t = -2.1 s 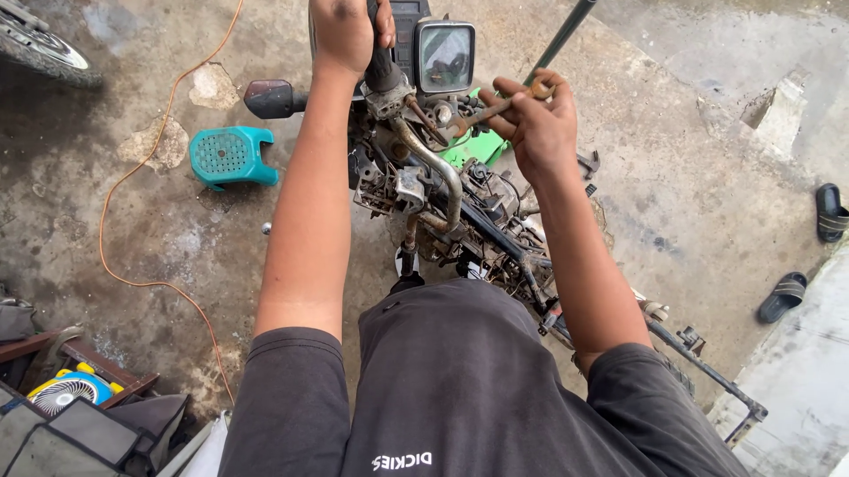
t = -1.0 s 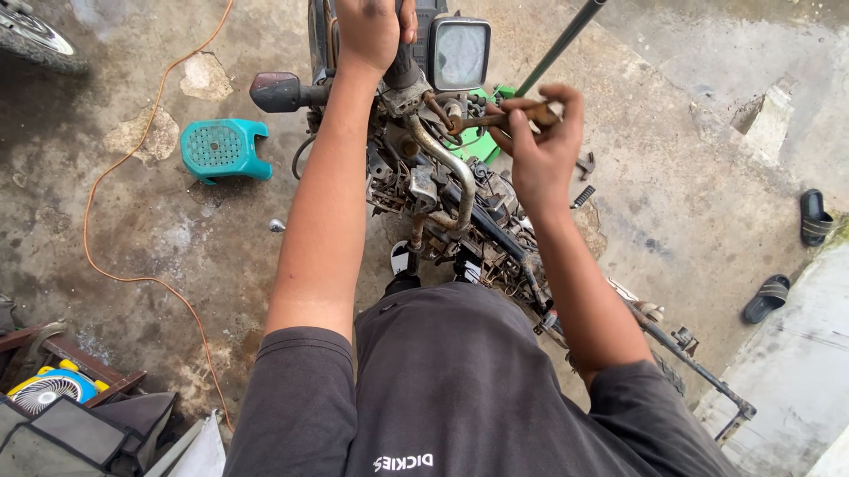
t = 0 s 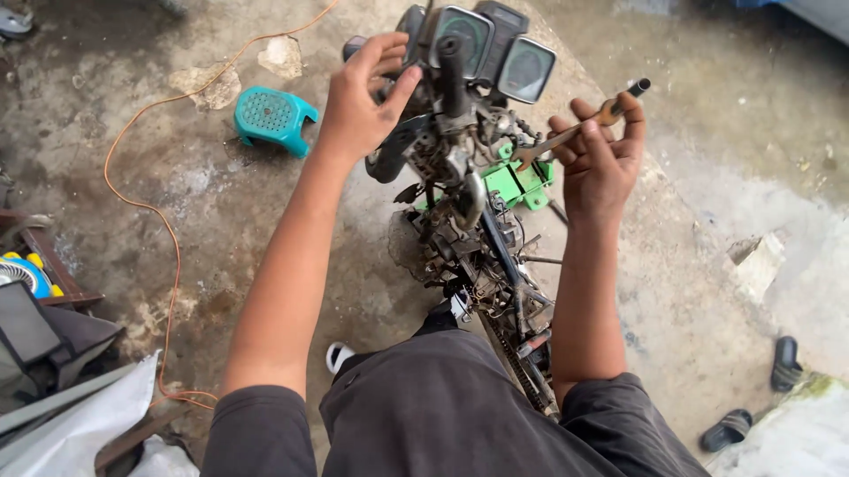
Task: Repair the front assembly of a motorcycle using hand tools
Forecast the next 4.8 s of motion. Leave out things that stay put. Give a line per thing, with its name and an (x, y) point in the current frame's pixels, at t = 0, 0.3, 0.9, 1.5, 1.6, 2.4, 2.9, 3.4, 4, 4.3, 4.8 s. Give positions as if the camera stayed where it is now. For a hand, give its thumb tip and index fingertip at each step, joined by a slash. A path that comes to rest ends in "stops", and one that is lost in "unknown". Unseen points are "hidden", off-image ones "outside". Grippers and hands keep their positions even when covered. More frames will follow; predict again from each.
rusty open-end wrench: (566, 135) (248, 237) outside outside outside outside outside outside outside outside outside
left hand: (417, 76)/(408, 41) (177, 285)/(192, 270) outside outside outside outside outside outside outside outside outside
right hand: (586, 125)/(618, 101) (253, 218)/(262, 185) outside outside outside outside outside outside outside outside outside

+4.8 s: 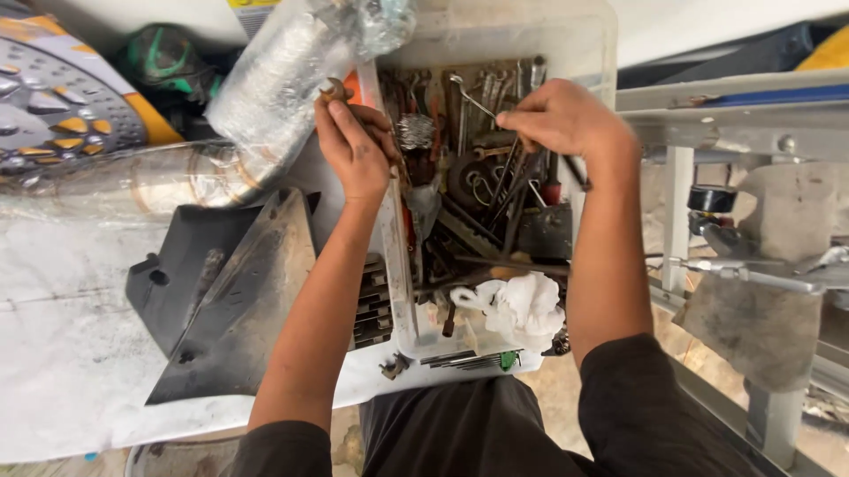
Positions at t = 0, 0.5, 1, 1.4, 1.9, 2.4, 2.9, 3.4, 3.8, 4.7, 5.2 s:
steel wool ball: (415, 131) (415, 131) (402, 117) (459, 189) (468, 200) (478, 212) (487, 223) stops
black T-handle socket wrench: (568, 162) (512, 110) (521, 110) stops
right hand: (496, 121)/(524, 151) (553, 117)/(562, 95) (408, 144)/(393, 89) (462, 204)/(457, 174) (391, 157)/(394, 111) (431, 149)/(450, 108) (447, 204)/(410, 193) (444, 204)/(445, 204) (437, 162)/(434, 159) (411, 143)/(426, 153) (415, 128)/(409, 137)

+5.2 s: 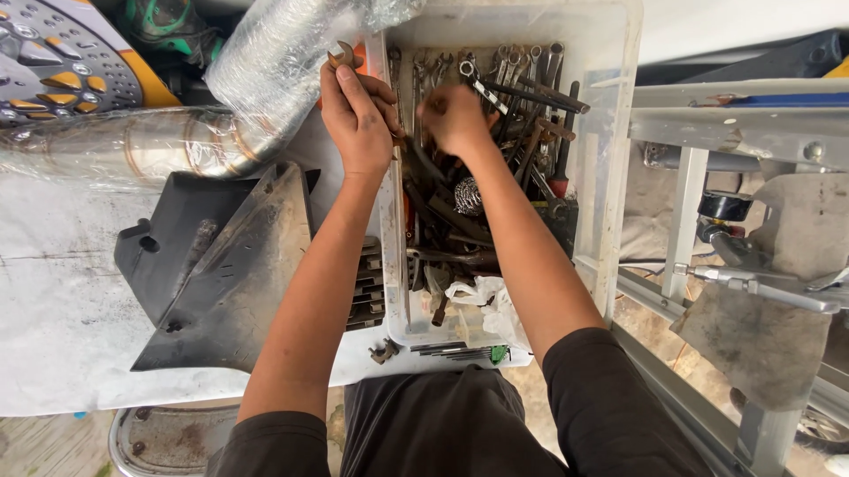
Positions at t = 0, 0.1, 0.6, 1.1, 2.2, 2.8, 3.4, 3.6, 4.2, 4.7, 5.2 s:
rusty open-end wrench: (369, 93) (373, 98) (373, 97) (378, 101) (383, 100) (383, 101) (389, 101) (389, 103) (428, 102) (422, 84) (404, 73)
crumpled white rag: (494, 305) (494, 305) (494, 305) (494, 305) (526, 330) (539, 327) (451, 142) stops
dark grinding disc: hidden hidden hidden hidden (508, 210) (508, 210) (508, 210) (508, 210) (482, 185) (509, 190) (509, 190)
worn paintbrush: hidden hidden hidden hidden (521, 271) (488, 238) (504, 168) (510, 144) hidden hidden hidden
left hand: (344, 71)/(366, 84) (345, 75)/(368, 75) (349, 80)/(371, 87) (355, 86)/(370, 62) (372, 84)/(389, 72) (368, 80)/(363, 44) (365, 81)/(375, 51) (369, 85)/(378, 54) (426, 100)/(434, 90) (413, 91)/(422, 80) (408, 87)/(411, 90)
right hand: (423, 110)/(416, 118) (439, 81)/(436, 86) (404, 196)/(399, 135) (470, 164)/(477, 133) (451, 304)/(468, 263) (543, 298)/(521, 259) (510, 234)/(529, 221) (469, 253)/(519, 216) (440, 242)/(425, 209) (469, 250)/(463, 260) (434, 203)/(435, 183)

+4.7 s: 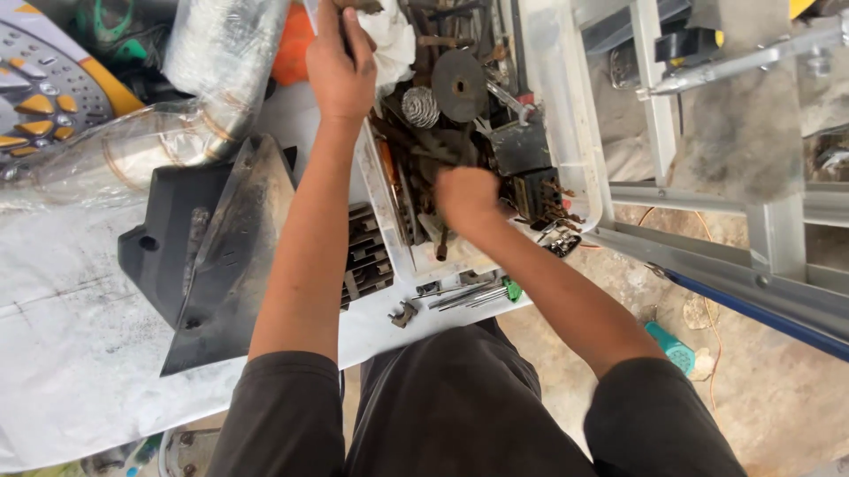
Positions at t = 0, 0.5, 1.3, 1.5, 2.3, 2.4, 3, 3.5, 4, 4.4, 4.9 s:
rusty open-end wrench: (356, 8) (335, 0) (382, 6) (398, 6) hidden hidden hidden hidden hidden hidden hidden
black-handled pliers: hidden (439, 129) (446, 128) (453, 123) outside outside outside outside outside outside (519, 320)
left hand: (349, 16)/(355, 6) (342, 11)/(348, 19) (391, 29)/(380, 47) (420, 65)/(413, 36) outside/(764, 469) outside outside outside outside outside (446, 359)/(450, 324)
right hand: (454, 187)/(451, 200) (408, 148)/(405, 131) (452, 166)/(453, 159) (465, 173)/(460, 169) outside outside outside outside outside outside (509, 351)/(518, 351)

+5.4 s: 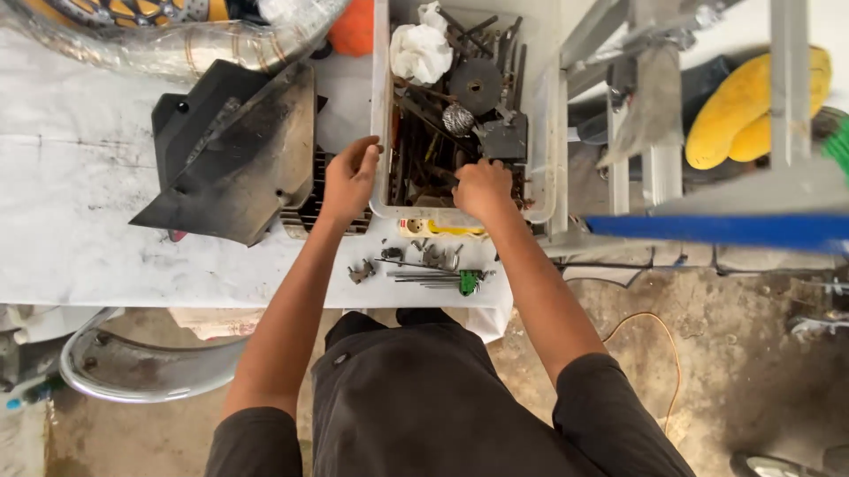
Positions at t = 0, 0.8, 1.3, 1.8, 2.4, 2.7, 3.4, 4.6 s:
rusty orange-handled pliers: hidden hidden (417, 102) (432, 136) (458, 396) outside outside outside
crumpled white rag: (421, 50) (421, 50) (421, 50) (460, 34) (508, 288) hidden hidden hidden
left hand: (373, 146)/(377, 138) (390, 129)/(380, 96) (391, 135)/(386, 106) (405, 82)/(412, 74) (522, 365)/(520, 377) outside outside outside
right hand: (454, 189)/(458, 179) (439, 127)/(437, 118) (406, 113)/(425, 100) (453, 69)/(444, 140) (595, 430)/(549, 351) outside outside outside

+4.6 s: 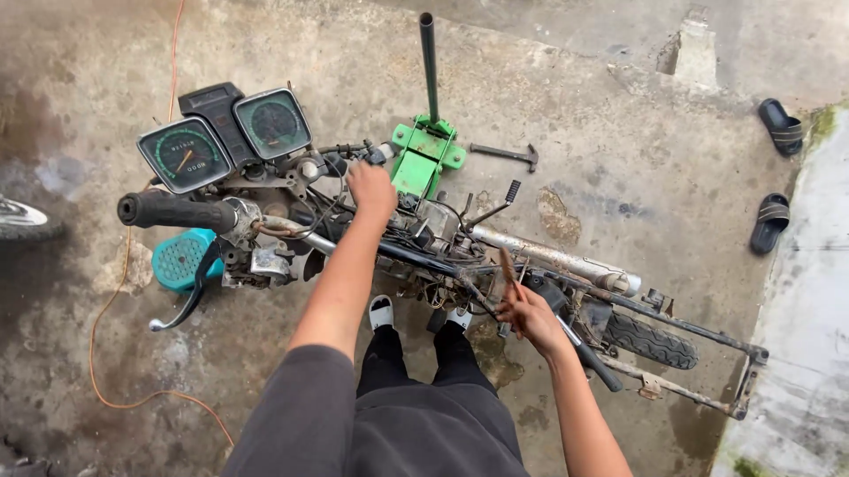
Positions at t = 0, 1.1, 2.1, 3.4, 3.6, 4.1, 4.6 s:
motorcycle handlebar with black grips: (318, 241) (318, 241) (343, 230) (186, 125) (220, 130) (263, 231) (286, 217)
rusty orange-handled pliers: (511, 276) (503, 259) (480, 267) (422, 200) (342, 212) (296, 233) (295, 224)
motorcycle front assembly with gauges: (225, 135) (225, 135) (225, 135) (208, 134) (220, 130) stops
handlebar switch housing with cable: (378, 154) (397, 141) (375, 151) (375, 151) (375, 151) (375, 151) hidden
left hand: (391, 188)/(378, 177) (390, 164)/(383, 140) (370, 255)/(346, 237) (240, 101)/(250, 129) (259, 109)/(258, 133) (288, 273)/(240, 246) (255, 240)/(255, 227)
right hand: (510, 307)/(511, 301) (502, 294)/(507, 285) (475, 293)/(476, 286) (389, 215)/(428, 180) (320, 244)/(331, 226) (278, 268)/(310, 275) (280, 264)/(295, 251)

